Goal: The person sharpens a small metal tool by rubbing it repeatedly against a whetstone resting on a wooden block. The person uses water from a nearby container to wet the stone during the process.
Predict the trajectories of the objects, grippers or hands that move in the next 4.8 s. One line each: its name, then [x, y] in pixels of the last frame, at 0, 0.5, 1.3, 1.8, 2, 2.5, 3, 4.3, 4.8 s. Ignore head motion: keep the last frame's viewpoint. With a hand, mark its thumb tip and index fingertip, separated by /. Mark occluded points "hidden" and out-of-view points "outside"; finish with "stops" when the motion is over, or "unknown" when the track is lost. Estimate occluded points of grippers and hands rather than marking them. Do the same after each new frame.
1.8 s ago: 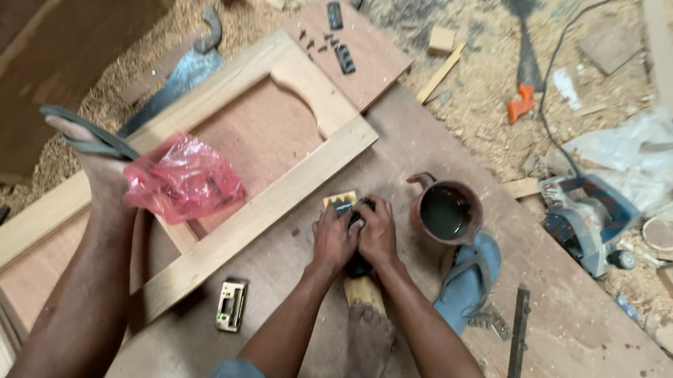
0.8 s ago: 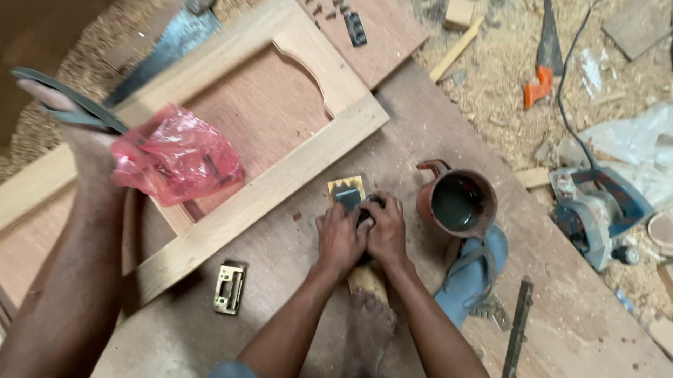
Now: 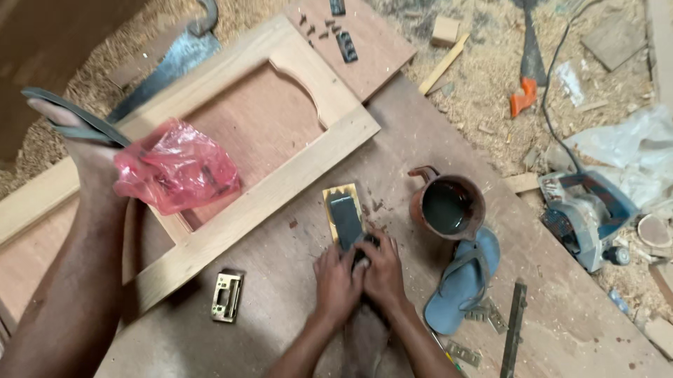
small metal blade in black holder: [364, 247] [366, 221] [364, 248] [358, 252] [352, 196] [349, 203] [354, 230] [356, 206] [355, 193]
left hand: [363, 269]/[355, 251] [364, 239]/[358, 221] [363, 262]/[355, 243] [355, 274]/[346, 253] [350, 212]/[345, 200] [347, 219]/[342, 207] [351, 249]/[344, 230] [354, 218]/[347, 204] [353, 211]/[347, 196]
right hand: [367, 262]/[359, 243] [368, 236]/[360, 219] [364, 257]/[359, 240] [357, 264]/[353, 245] [354, 213]/[349, 196] [350, 216]/[344, 200] [354, 242]/[348, 226] [358, 215]/[351, 199] [355, 207]/[349, 192]

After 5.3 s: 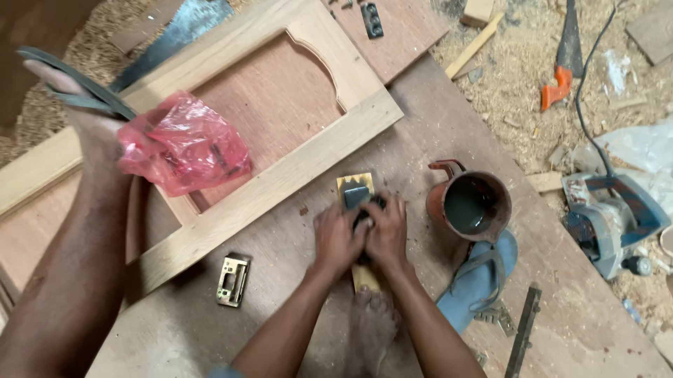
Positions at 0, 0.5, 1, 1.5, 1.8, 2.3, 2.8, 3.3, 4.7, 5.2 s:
small metal blade in black holder: [369, 208] [370, 234] [375, 252] [378, 267] [381, 201] [382, 206] [389, 203] [398, 221] [390, 245] [396, 217]
left hand: [366, 226]/[360, 209] [365, 255]/[358, 234] [373, 274]/[365, 254] [375, 289]/[368, 266] [379, 216]/[371, 202] [379, 226]/[372, 215] [388, 224]/[382, 209] [396, 238]/[388, 220] [391, 265]/[382, 247] [392, 234]/[386, 217]
right hand: [371, 220]/[364, 204] [370, 246]/[364, 230] [376, 266]/[369, 248] [377, 280]/[372, 262] [380, 210]/[377, 195] [381, 225]/[375, 208] [392, 221]/[387, 203] [400, 233]/[395, 216] [392, 260]/[386, 242] [395, 231]/[390, 215]

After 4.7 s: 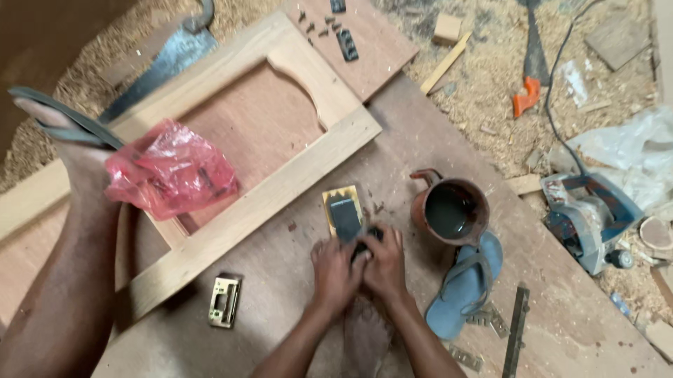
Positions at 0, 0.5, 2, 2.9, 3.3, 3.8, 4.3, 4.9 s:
small metal blade in black holder: [365, 240] [369, 213] [381, 207] [370, 263] [368, 223] [368, 206] stops
left hand: [367, 260]/[358, 243] [366, 230]/[360, 213] [379, 226]/[372, 214] [370, 284]/[360, 263] [367, 241]/[360, 224] [368, 220]/[360, 206] stops
right hand: [368, 255]/[360, 238] [369, 227]/[363, 211] [381, 224]/[377, 209] [371, 277]/[367, 259] [370, 238]/[363, 222] [369, 216]/[362, 200] [375, 211]/[370, 196] [374, 212]/[366, 197]

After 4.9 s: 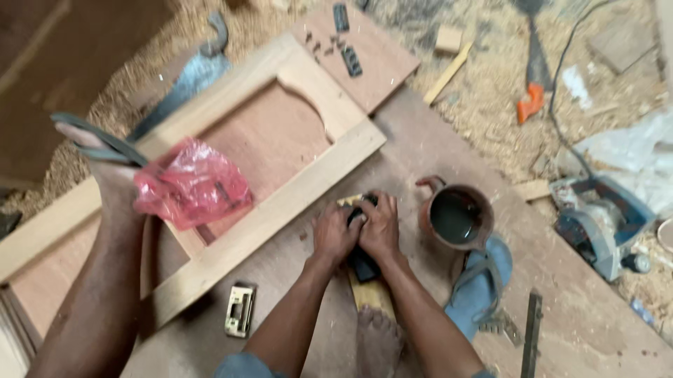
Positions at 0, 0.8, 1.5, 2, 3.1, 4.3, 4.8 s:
small metal blade in black holder: [362, 207] [366, 263] [366, 250] [362, 269] [363, 272] [362, 263] [370, 273]
left hand: [361, 220]/[354, 211] [365, 282]/[356, 268] [364, 272]/[355, 255] [362, 283]/[353, 265] [363, 290]/[354, 272] [360, 282]/[352, 267] [369, 289]/[359, 274]
right hand: [366, 214]/[357, 201] [368, 273]/[359, 257] [367, 266]/[360, 249] [364, 278]/[357, 261] [363, 284]/[357, 267] [361, 277]/[355, 261] [369, 289]/[363, 270]

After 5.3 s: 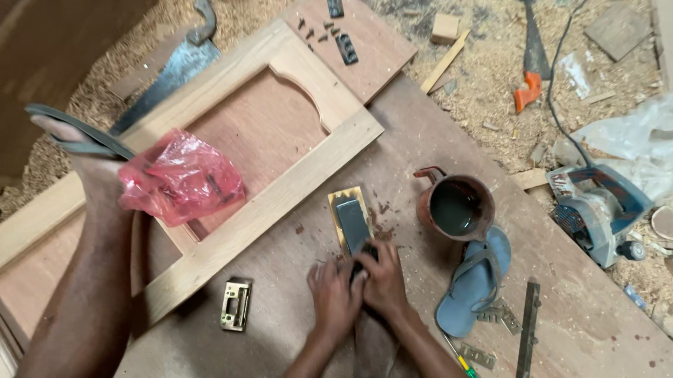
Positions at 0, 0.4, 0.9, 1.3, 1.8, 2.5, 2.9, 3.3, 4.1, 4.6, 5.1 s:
small metal blade in black holder: [364, 256] [355, 210] [357, 200] [366, 239] [370, 254] [367, 210] [372, 263] [369, 235] [369, 237] [368, 261] [371, 267]
left hand: [363, 276]/[352, 261] [354, 225]/[348, 212] [358, 215]/[349, 205] [364, 257]/[356, 239] [370, 274]/[362, 258] [365, 226]/[358, 214] [371, 282]/[362, 265] [368, 252]/[359, 237] [367, 256]/[361, 237] [367, 280]/[358, 263] [367, 279]/[359, 260]
right hand: [366, 270]/[357, 253] [358, 222]/[349, 207] [358, 212]/[351, 197] [367, 253]/[360, 235] [372, 271]/[364, 252] [367, 226]/[360, 211] [373, 278]/[367, 259] [371, 250]/[363, 232] [371, 250]/[364, 234] [367, 279]/[361, 260] [368, 280]/[363, 263]

